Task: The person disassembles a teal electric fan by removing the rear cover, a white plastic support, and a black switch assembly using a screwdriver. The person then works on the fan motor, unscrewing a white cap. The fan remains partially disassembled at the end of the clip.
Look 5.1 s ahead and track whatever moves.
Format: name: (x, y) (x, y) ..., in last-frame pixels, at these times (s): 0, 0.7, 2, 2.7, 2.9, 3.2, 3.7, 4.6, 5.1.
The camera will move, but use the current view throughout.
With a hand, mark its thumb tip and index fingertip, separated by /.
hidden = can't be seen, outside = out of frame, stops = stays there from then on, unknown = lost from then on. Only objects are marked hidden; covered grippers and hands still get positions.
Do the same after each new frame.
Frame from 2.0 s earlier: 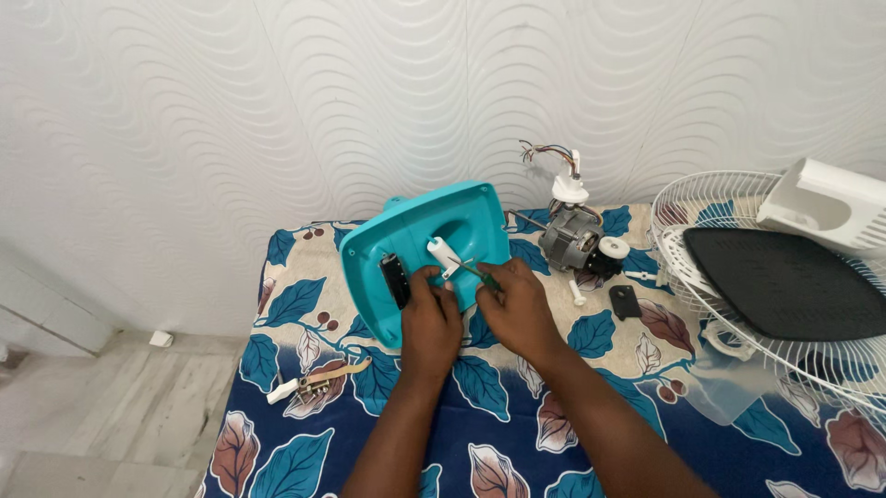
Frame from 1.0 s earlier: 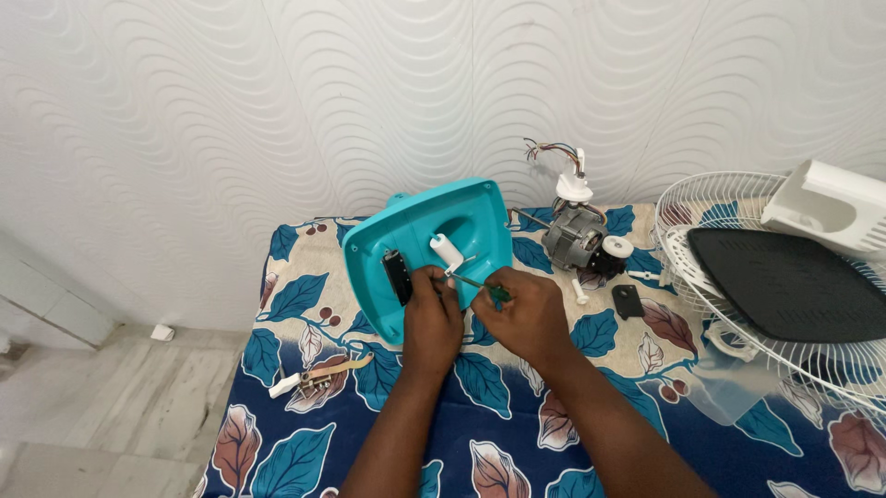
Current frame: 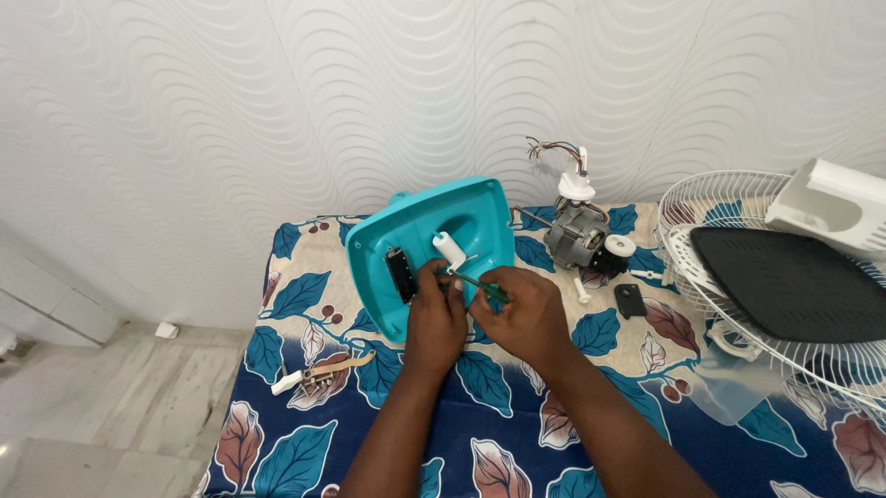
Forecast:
right hand: (477, 294)/(485, 283) (474, 297)/(478, 284) (471, 286)/(478, 283) (465, 291)/(473, 278) (463, 288)/(468, 272) stops

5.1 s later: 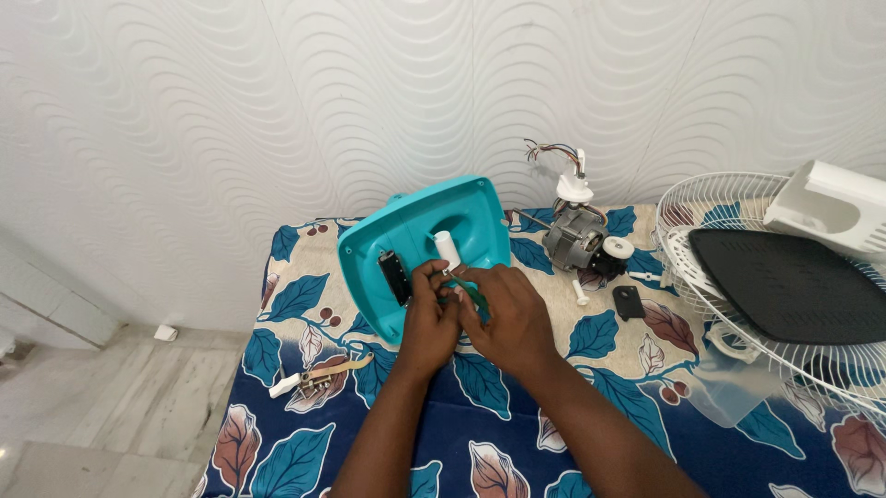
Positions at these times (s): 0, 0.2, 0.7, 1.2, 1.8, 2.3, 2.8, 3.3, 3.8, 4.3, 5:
green-handled screwdriver: (472, 290) (474, 287) (474, 289) (470, 292) (475, 292) (477, 289) (499, 273) (503, 273) (512, 269) (518, 270) (507, 267)
white cylindrical capacitor with mounting tab: (447, 249) (446, 249) (447, 249) (447, 249) (446, 249) (450, 252) (450, 251) (463, 259) (474, 261) stops
left hand: (459, 289)/(446, 262) (460, 289)/(446, 266) (459, 290)/(446, 264) (457, 289)/(445, 261) (459, 289)/(446, 263) (457, 285)/(443, 263) (455, 284)/(448, 264) (453, 282)/(452, 271) (459, 284)/(461, 275) (466, 286)/(463, 277) (470, 289)/(462, 284)
right hand: (460, 293)/(461, 274) (462, 289)/(464, 273) (460, 291)/(463, 273) (459, 295)/(460, 271) (460, 292)/(461, 271) (466, 302)/(467, 279) (485, 279)/(488, 280) (481, 273)/(486, 280) (475, 278)/(494, 277) stops

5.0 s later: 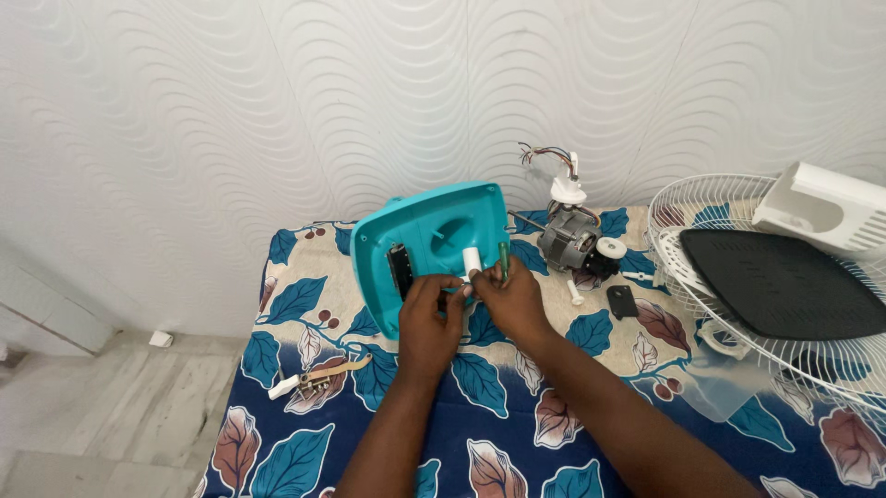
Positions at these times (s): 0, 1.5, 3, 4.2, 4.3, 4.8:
green-handled screwdriver: (504, 267) (502, 263) (502, 266) (508, 256) (509, 256) (515, 253)
left hand: (467, 289)/(460, 284) (466, 291)/(456, 288) (317, 385)/(309, 379) (357, 335)/(319, 321) (367, 308)/(311, 294) (375, 283)/(372, 282)
right hand: (472, 273)/(489, 278) (474, 274)/(490, 275) (472, 276)/(487, 276) (474, 263)/(497, 266) (475, 264)/(496, 265) (480, 261)/(502, 260)

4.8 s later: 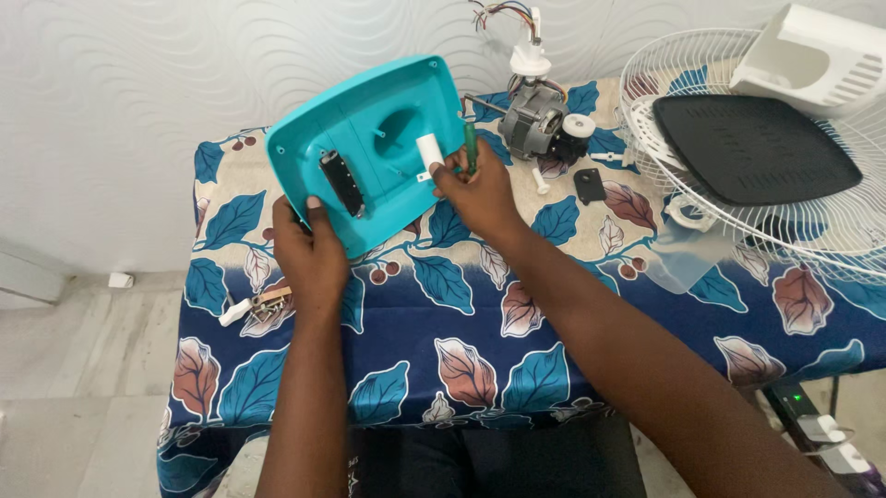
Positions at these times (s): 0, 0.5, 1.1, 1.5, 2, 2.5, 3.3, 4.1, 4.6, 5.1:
teal plastic fan base: (367, 152) (361, 148) (364, 151) (364, 152) (356, 151) (358, 153) (361, 155) (364, 156) (364, 161) (341, 153)
green-handled screwdriver: (471, 152) (482, 153) (495, 153) (554, 138) (620, 138) (617, 130) (591, 126) (501, 119) (414, 224) (408, 226)
white cylindrical capacitor with mounting tab: (429, 151) (443, 159) (448, 167) (486, 149) (544, 147) (570, 166) (575, 149) (572, 164) stops
left hand: (314, 201)/(313, 201) (297, 196)/(315, 195) (297, 191)/(313, 192) (294, 191)/(312, 191) (289, 190)/(307, 183) (291, 189)/(309, 191) (290, 189)/(311, 193) (292, 183)/(315, 192) (292, 181)/(315, 198) (281, 188)/(295, 200)
right hand: (431, 165)/(457, 162) (447, 168)/(471, 165) (462, 170)/(487, 169) (497, 166)/(523, 145) (553, 158)/(601, 148) (567, 174)/(612, 150) (573, 150)/(595, 135) (493, 108)/(485, 151) (395, 229)/(397, 219) (384, 230)/(387, 222)

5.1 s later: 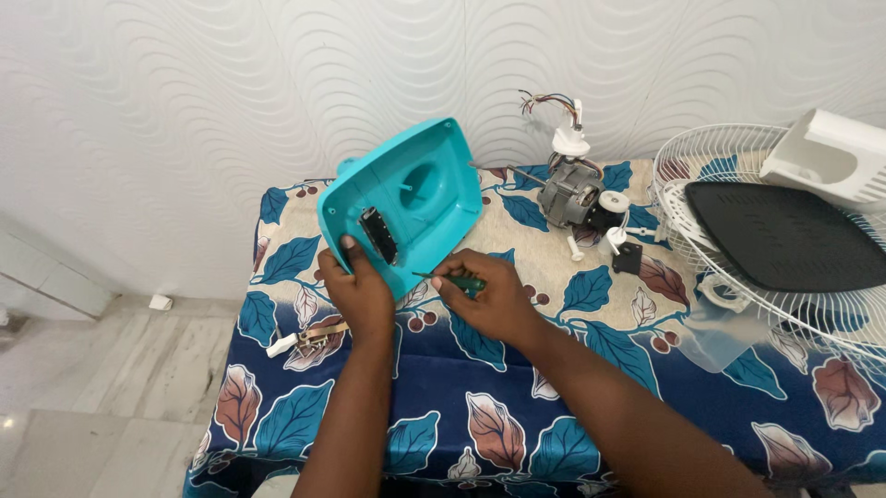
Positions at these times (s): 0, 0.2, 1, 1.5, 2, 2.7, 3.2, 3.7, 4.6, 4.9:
left hand: (347, 237)/(354, 248) (355, 238)/(359, 249) (365, 235)/(372, 228) (366, 237)/(373, 230) (365, 239)/(379, 231) (365, 237)/(379, 233) (396, 235)/(389, 239) stops

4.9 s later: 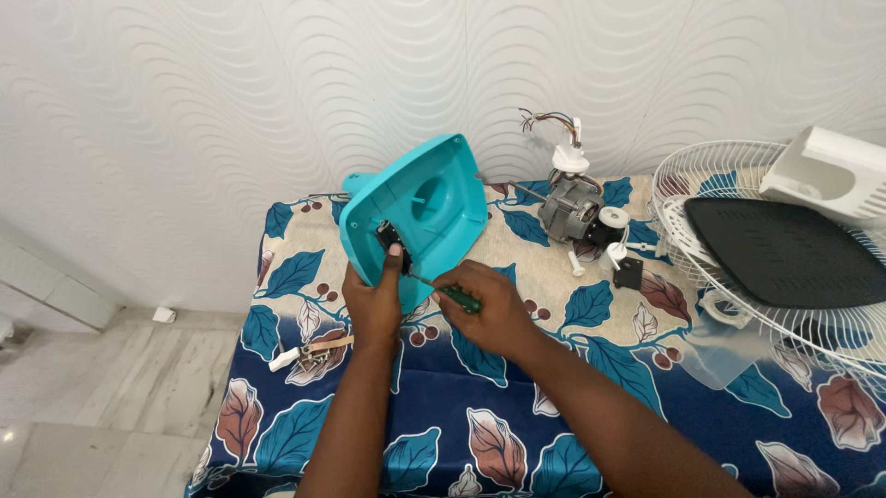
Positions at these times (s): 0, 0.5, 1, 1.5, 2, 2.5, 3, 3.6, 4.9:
teal plastic fan base: (415, 221) (428, 225) stops
green-handled screwdriver: (448, 292) (475, 279) (446, 284) stops
left hand: (397, 246)/(390, 245) (403, 251)/(392, 238) (416, 255)/(401, 243) stops
right hand: (435, 297)/(436, 287) (445, 276)/(454, 289) (435, 294)/(438, 279) stops

